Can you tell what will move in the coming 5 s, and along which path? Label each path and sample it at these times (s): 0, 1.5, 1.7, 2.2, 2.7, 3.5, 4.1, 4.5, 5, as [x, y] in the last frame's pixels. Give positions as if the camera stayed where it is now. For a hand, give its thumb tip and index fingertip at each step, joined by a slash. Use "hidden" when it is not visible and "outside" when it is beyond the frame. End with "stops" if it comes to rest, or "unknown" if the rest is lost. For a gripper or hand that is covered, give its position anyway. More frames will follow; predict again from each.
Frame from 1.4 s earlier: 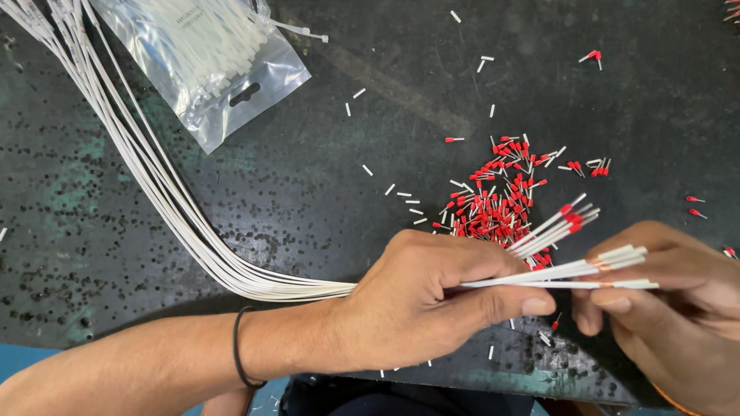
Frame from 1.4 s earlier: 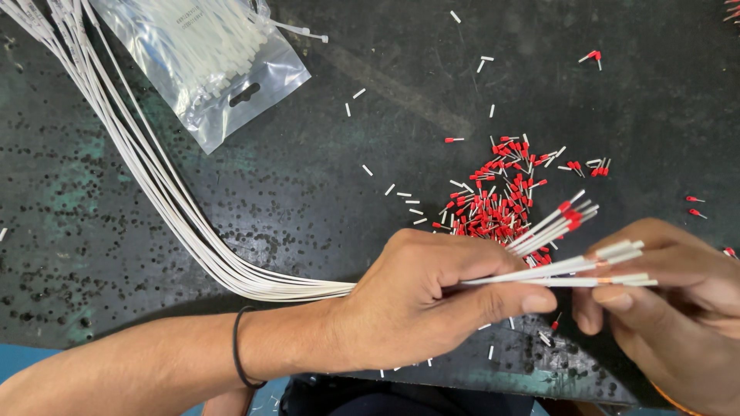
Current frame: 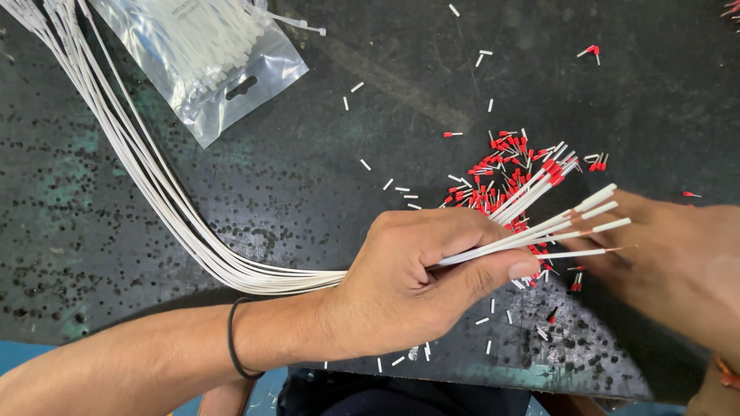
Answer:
red wire ferrule: hidden [642, 237] [633, 245] [640, 267] [648, 272] [616, 275] [600, 279] [603, 269] [607, 254]
left hand: [521, 269]/[524, 256] [528, 288]/[527, 275] [527, 290]/[526, 280] [526, 289]/[523, 282] [526, 291]/[533, 275] [527, 286]/[523, 273] [524, 282]/[523, 274] [525, 289]/[534, 276] [515, 277]/[527, 264]
right hand: [580, 241]/[571, 223] [673, 240]/[654, 236] [667, 238]/[637, 243] [671, 257]/[641, 257] [680, 264]/[647, 264] [621, 279]/[626, 266] [599, 290]/[588, 260] [577, 294]/[573, 275] [575, 271]/[564, 259]

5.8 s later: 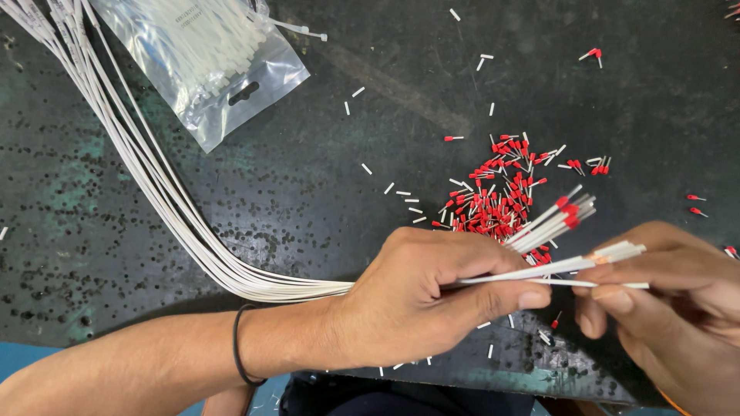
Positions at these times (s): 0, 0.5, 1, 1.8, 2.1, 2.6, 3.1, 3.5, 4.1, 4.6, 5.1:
red wire ferrule: hidden hidden hidden hidden hidden hidden [637, 258] [640, 280] [646, 281] [642, 294] [607, 289]
left hand: [530, 301]/[528, 286] [524, 307]/[533, 299] [522, 270]/[519, 261] [534, 289]/[528, 280] [526, 290]/[528, 276] [527, 297]/[522, 288] stops
right hand: [609, 291]/[593, 276] [628, 291]/[612, 283] [603, 241]/[594, 213] [579, 272]/[569, 246] [603, 248]/[609, 238] [652, 248]/[631, 225] [679, 254]/[655, 254] [680, 276]/[647, 275] [684, 277]/[653, 275] [681, 293]/[654, 281] [625, 295]/[616, 285]

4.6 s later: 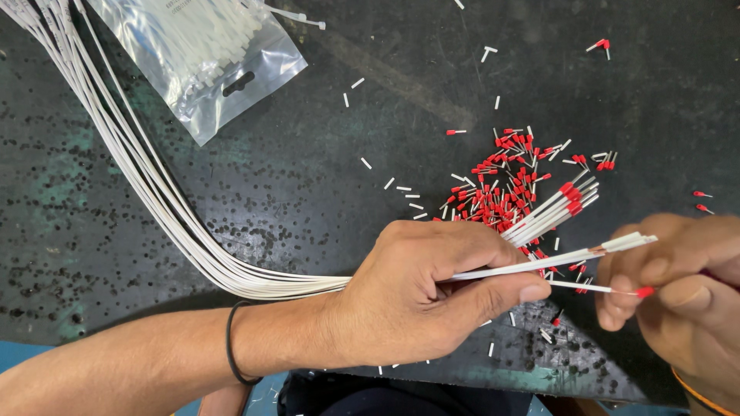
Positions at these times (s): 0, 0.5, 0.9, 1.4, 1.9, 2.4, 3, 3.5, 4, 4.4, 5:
red wire ferrule: [645, 291] [610, 286] [608, 285] [606, 285] [614, 261] hidden hidden hidden hidden hidden hidden
left hand: [533, 296]/[528, 289] [534, 291]/[526, 285] [534, 300]/[523, 293] [533, 291]/[525, 288] [536, 317]/[536, 310] [537, 302]/[538, 300] [534, 295]/[532, 288] [522, 278]/[525, 274] [532, 276]/[521, 262] [534, 285]/[527, 277] [539, 290]/[534, 283]
right hand: [686, 290]/[658, 278] [627, 292]/[619, 282] [597, 279]/[592, 266] [572, 295]/[574, 260] [580, 273]/[573, 258] [584, 294]/[581, 274] [612, 295]/[596, 278] [618, 270]/[602, 248] [589, 241]/[567, 227] [540, 267]/[545, 227] [605, 231]/[578, 208]

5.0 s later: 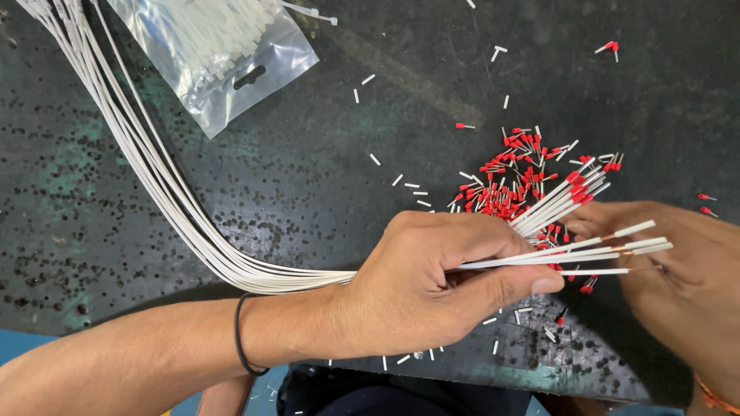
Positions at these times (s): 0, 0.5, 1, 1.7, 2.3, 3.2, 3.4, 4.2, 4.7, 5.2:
red wire ferrule: hidden hidden [675, 253] [663, 284] [667, 288] [665, 294] [665, 298] [638, 289] [610, 287] [627, 276]
left hand: [545, 289]/[539, 282] [543, 290]/[535, 284] [541, 294]/[531, 292] [542, 294]/[528, 293] [543, 293]/[529, 295] [543, 298]/[537, 296] [539, 297]/[542, 289] [541, 289]/[528, 289] stops
right hand: [607, 233]/[581, 210] [658, 248]/[642, 228] [706, 255]/[678, 242] [702, 280]/[658, 274] [711, 290]/[670, 272] [705, 287]/[658, 279] [703, 290]/[660, 281] [661, 286]/[652, 271] [619, 283]/[618, 277] [592, 307]/[591, 253]

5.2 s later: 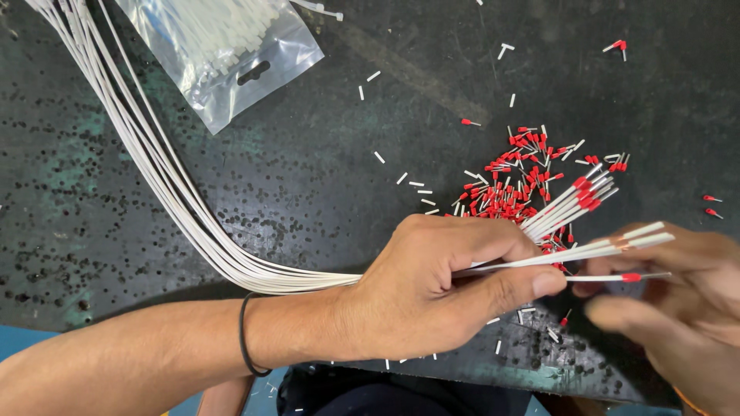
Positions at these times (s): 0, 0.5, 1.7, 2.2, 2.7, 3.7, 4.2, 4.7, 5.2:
left hand: [545, 288]/[532, 291] [547, 298]/[551, 290] [547, 293]/[544, 291] [544, 297]/[551, 289] [534, 265]/[524, 255] [545, 290]/[541, 284] stops
right hand: [594, 307]/[594, 253] [616, 301]/[602, 278] [627, 296]/[615, 279] [619, 292]/[616, 278] [598, 188]/[597, 177] [713, 226]/[705, 232] [601, 233]/[590, 214] [590, 249]/[568, 218] [592, 252]/[584, 223]

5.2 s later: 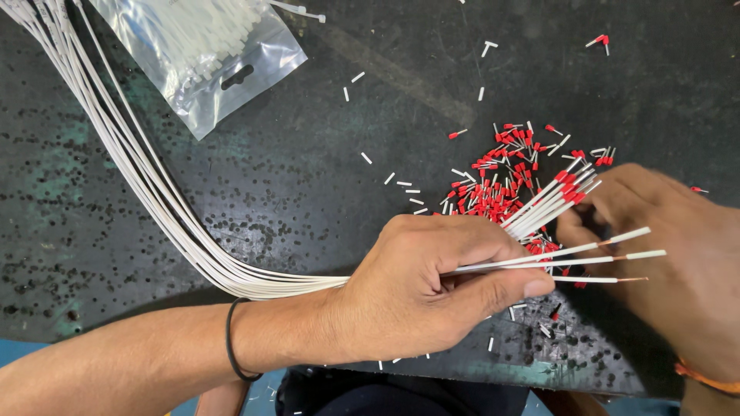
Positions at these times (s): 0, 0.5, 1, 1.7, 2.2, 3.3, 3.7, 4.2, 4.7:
red wire ferrule: hidden [646, 213] [662, 237] [647, 261] [653, 275] [627, 271] [613, 269] [618, 254] hidden
left hand: [537, 289]/[530, 279] [536, 281]/[529, 273] [532, 281]/[533, 266] [536, 286]/[529, 276] [535, 287]/[528, 277] [534, 289]/[526, 285] [535, 280]/[524, 282] [531, 296]/[549, 290] [538, 299]/[534, 295]
right hand: [584, 246]/[575, 218] [674, 222]/[663, 222] [694, 235]/[674, 232] [681, 253]/[642, 261] [695, 267]/[652, 263] [611, 274]/[609, 255] [577, 303]/[578, 250] [585, 274]/[578, 261] [594, 289]/[597, 257]

